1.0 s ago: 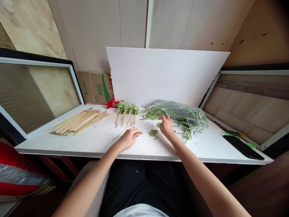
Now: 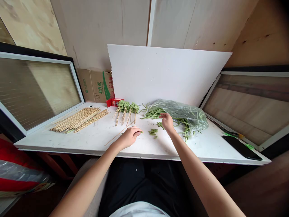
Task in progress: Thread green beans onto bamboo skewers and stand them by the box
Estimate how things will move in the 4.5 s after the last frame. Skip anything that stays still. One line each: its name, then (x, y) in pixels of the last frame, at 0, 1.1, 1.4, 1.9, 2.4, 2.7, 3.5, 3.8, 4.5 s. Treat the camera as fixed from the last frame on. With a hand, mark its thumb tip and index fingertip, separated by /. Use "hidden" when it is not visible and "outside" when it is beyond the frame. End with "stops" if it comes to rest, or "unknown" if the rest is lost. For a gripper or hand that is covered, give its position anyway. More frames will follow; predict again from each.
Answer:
left hand: (140, 132)/(143, 133) (143, 134)/(145, 136) (144, 136)/(144, 141) (141, 131)/(142, 134) (141, 133)/(146, 131) (143, 135)/(147, 128) (144, 134)/(146, 134) (143, 135)/(145, 140) (144, 129)/(143, 133)
right hand: (163, 119)/(160, 114) (146, 133)/(145, 135) (144, 136)/(145, 138) (159, 125)/(155, 126) (158, 127)/(157, 129) (145, 138)/(145, 134) (148, 134)/(146, 134) (151, 138)/(146, 138) (154, 128)/(153, 127)

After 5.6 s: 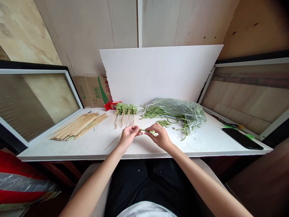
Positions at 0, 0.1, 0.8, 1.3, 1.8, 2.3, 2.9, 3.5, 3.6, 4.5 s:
green bean piece: (141, 130) (142, 131) (141, 134) (142, 137) (139, 136) (139, 135) (140, 135) (139, 134) (140, 134) (145, 138)
left hand: (140, 127)/(139, 128) (142, 129)/(141, 129) (143, 135)/(145, 135) (140, 137)/(144, 141) (144, 133)/(142, 138) (142, 132)/(143, 136) (143, 133)/(142, 136) (141, 133)/(140, 133) (141, 133)/(140, 133) (147, 138)/(145, 136)
right hand: (145, 133)/(145, 131) (146, 132)/(146, 131) (145, 134)/(145, 134) (144, 136)/(145, 138) (152, 130)/(152, 132) (160, 123)/(160, 126) (173, 114)/(173, 121) (146, 144)/(152, 152) (143, 149)/(151, 156) (147, 140)/(146, 138)

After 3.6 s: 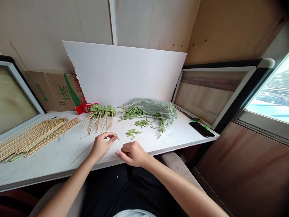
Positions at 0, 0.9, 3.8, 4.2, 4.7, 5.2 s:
thin bamboo skewer: (91, 145) (91, 145) hidden (101, 131) (112, 131) (114, 132)
green bean piece: (116, 137) (121, 141) (128, 136) (132, 132) (137, 128) (136, 128)
left hand: (117, 136)/(117, 136) (123, 141)/(121, 139) unknown
right hand: (117, 154)/(126, 160) (123, 143)/(122, 140) (128, 139)/(128, 138) (133, 132)/(132, 133) (138, 127)/(135, 130) (136, 128)/(135, 130)

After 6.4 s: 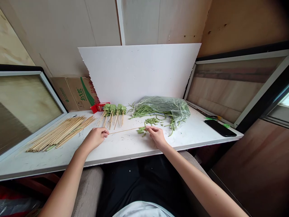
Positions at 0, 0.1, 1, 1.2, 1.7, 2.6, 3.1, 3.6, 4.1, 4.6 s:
thin bamboo skewer: (126, 130) (125, 130) (126, 132) (127, 130) (128, 129) (129, 128) (130, 129) (130, 129) stops
green bean piece: (145, 127) (145, 127) (146, 127) (147, 126) (148, 124) (149, 124) (149, 125) (149, 125) (153, 121) (152, 123)
left hand: (106, 135)/(108, 135) (106, 135)/(109, 136) (109, 136)/(111, 138) (111, 135)/(112, 137) (111, 134)/(113, 135) (113, 133)/(114, 133) (110, 135)/(115, 135) (112, 136)/(116, 137) (116, 132)/(117, 133) (111, 137)/(116, 137)
right hand: (147, 127)/(145, 128) (147, 127)/(145, 128) (147, 127)/(145, 128) (148, 125)/(147, 127) (149, 124)/(148, 126) (150, 123)/(149, 126) (150, 124)/(149, 126) (150, 124)/(149, 125) (154, 120)/(153, 123) (152, 122)/(151, 125)

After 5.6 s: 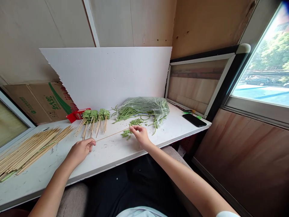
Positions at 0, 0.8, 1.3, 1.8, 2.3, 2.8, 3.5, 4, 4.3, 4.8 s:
left hand: (91, 145)/(94, 146) (90, 146)/(96, 144) (94, 141)/(96, 141) (94, 146)/(99, 146) (94, 143)/(99, 142) (98, 143)/(102, 143) (98, 143)/(101, 144) (102, 143)/(103, 143) (98, 146)/(103, 145) (103, 143)/(105, 143)
right hand: (131, 127)/(131, 130) (131, 127)/(131, 131) (132, 124)/(132, 129) (129, 128)/(129, 131) (129, 126)/(129, 130) (128, 127)/(129, 130) (128, 128)/(128, 131) stops

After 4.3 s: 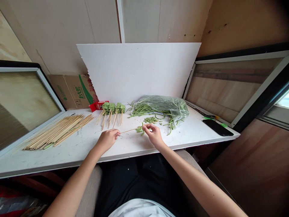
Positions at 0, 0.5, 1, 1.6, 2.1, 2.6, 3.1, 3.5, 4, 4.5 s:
thin bamboo skewer: (129, 131) (129, 130) (129, 131) (126, 126) (126, 127) (123, 122) (129, 123) stops
green bean piece: (143, 126) (144, 125) (143, 126) (136, 122) (137, 124) (132, 118) (133, 123) stops
green bean piece: hidden hidden hidden hidden (143, 132) (150, 121) stops
left hand: (115, 136)/(120, 136) (120, 134)/(121, 135) (118, 135)/(121, 138) (114, 133)/(116, 135) (113, 133)/(116, 135) (108, 130)/(111, 131) (107, 130)/(111, 131) stops
right hand: (144, 126)/(143, 129) (144, 125)/(144, 129) (143, 126)/(143, 130) (144, 131)/(141, 130) (145, 132)/(142, 133) (151, 122)/(149, 123) (152, 121)/(152, 119) (152, 120)/(151, 119) stops

